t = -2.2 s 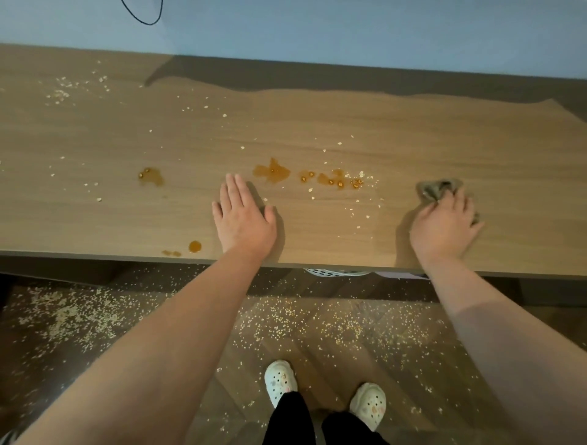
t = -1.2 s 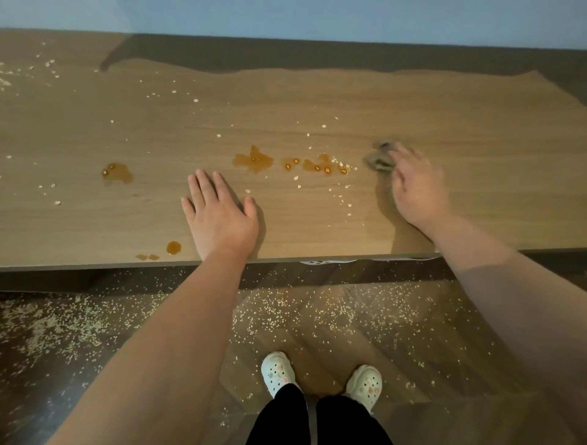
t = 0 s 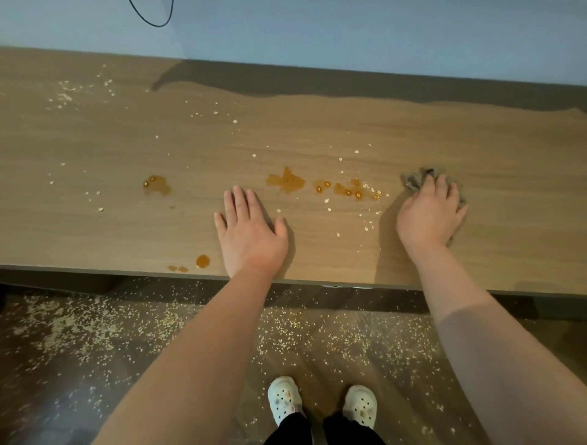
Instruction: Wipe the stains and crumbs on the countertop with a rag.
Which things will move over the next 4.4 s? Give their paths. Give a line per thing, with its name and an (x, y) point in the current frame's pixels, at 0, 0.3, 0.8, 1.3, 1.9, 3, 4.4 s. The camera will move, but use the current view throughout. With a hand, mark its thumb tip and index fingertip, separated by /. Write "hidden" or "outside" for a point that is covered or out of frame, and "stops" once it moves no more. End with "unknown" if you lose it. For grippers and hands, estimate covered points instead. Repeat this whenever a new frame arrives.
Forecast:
gray-green rag: (426, 182) (405, 173) (408, 152) (383, 123) (339, 119) (344, 146) (419, 165)
left hand: (275, 212)/(243, 185) (289, 214)/(245, 183) stops
right hand: (417, 195)/(431, 176) (412, 187)/(414, 163) (419, 165)/(413, 150) (393, 134)/(386, 118) (352, 121)/(336, 109) (361, 157)/(340, 144) (425, 183)/(428, 160)

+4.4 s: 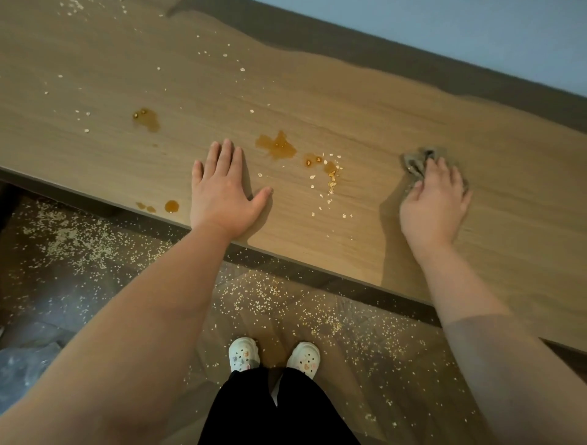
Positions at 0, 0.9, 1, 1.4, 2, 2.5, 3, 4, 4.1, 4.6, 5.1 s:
gray-green rag: (424, 162) (403, 196) (372, 185) (415, 209) (414, 193) (335, 157) (322, 133) (326, 191) (377, 205) (389, 184) (373, 124)
left hand: (267, 182)/(234, 141) (267, 182)/(234, 142) (267, 184)/(234, 142) (268, 183)/(234, 142) (242, 162)/(223, 120) (233, 148)/(231, 109) stops
right hand: (423, 183)/(435, 160) (386, 216)/(408, 191) (346, 204)/(368, 175) (386, 223)/(415, 205) (391, 207)/(418, 187) (335, 176)/(345, 149) (330, 152)/(327, 125) (312, 208)/(335, 189) (366, 225)/(390, 209) (377, 199)/(399, 184) (366, 140)/(383, 122)

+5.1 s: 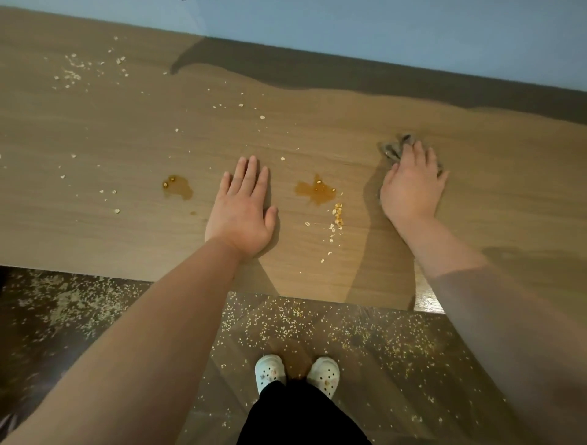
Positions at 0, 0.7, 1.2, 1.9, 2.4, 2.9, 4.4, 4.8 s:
gray-green rag: (400, 150) (330, 107) (328, 138) (299, 267) (353, 218) (364, 183) (323, 233) (307, 231)
left hand: (272, 202)/(262, 161) (274, 203)/(261, 164) (274, 203)/(261, 164) (270, 199)/(261, 160) (270, 198)/(260, 161) (270, 198)/(260, 160) (272, 197)/(262, 160) (227, 217)/(223, 170)
right hand: (397, 167)/(408, 146) (342, 120)/(327, 102) (340, 143)/(325, 124) (319, 288)/(293, 269) (371, 223)/(356, 199) (373, 198)/(366, 175) (327, 259)/(318, 228) (308, 255)/(306, 225)

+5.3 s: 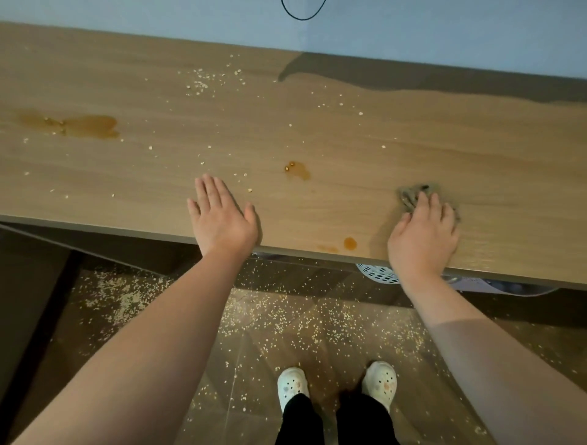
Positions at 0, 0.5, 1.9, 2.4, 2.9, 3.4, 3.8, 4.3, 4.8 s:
gray-green rag: (417, 198) (406, 199) (379, 187) (387, 178) (415, 161) (390, 130) (387, 118) (376, 124) (368, 147)
left hand: (245, 200)/(210, 174) (243, 194)/(196, 176) (244, 192)/(204, 173) (244, 193)/(201, 175) (316, 194)/(277, 170) (320, 197)/(281, 174) stops
right hand: (409, 215)/(426, 196) (403, 215)/(417, 195) (385, 203)/(388, 180) (389, 195)/(400, 175) (409, 181)/(421, 160) (391, 146)/(399, 123) (384, 133)/(393, 110) (374, 140)/(383, 116) (375, 162)/(373, 138)

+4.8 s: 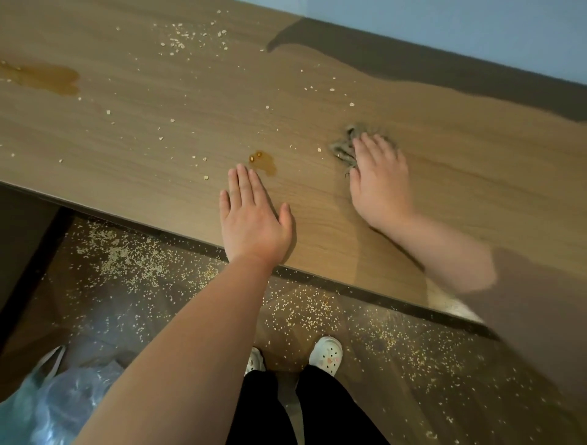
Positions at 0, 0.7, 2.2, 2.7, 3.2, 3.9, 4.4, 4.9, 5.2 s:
gray-green rag: (350, 147) (398, 162) (343, 153) (336, 151) (323, 96) (342, 42) (285, 92) (296, 96) (251, 147)
left hand: (281, 200)/(245, 166) (270, 202)/(238, 162) (201, 167)/(149, 139) (193, 166)/(149, 138) (189, 164)/(148, 136) (189, 164)/(148, 136) (189, 164)/(149, 136) (181, 165)/(148, 136) (177, 166)/(148, 135)
right hand: (355, 167)/(360, 137) (375, 177)/(405, 162) (344, 169)/(358, 149) (338, 165)/(352, 144) (318, 112)/(332, 88) (336, 56)/(348, 44) (298, 93)/(283, 73) (306, 100)/(297, 80) (270, 155)/(249, 141)

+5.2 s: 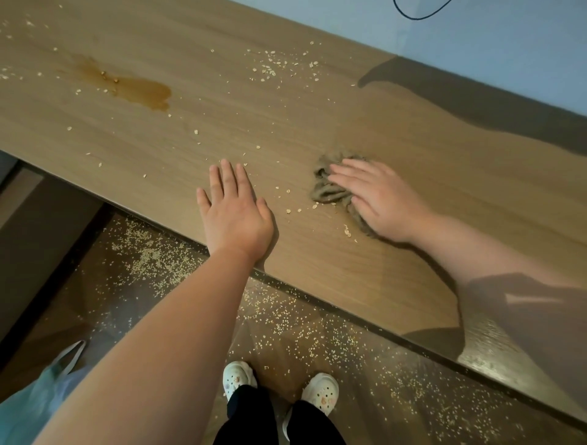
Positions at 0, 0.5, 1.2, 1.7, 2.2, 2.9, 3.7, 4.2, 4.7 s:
gray-green rag: (334, 183) (389, 151) (369, 177) (350, 185) (325, 181) (330, 223) (380, 215) (320, 225) (324, 229)
left hand: (257, 194)/(232, 160) (256, 194)/(232, 160) (258, 195)/(232, 161) (259, 194)/(236, 160) (226, 186)/(207, 149) stops
right hand: (355, 194)/(332, 176) (400, 166)/(396, 141) (380, 194)/(373, 166) (359, 205)/(363, 175) (329, 205)/(333, 175) (339, 242)/(343, 208) (371, 230)/(391, 208) (315, 245)/(334, 220) (315, 243)/(336, 223)

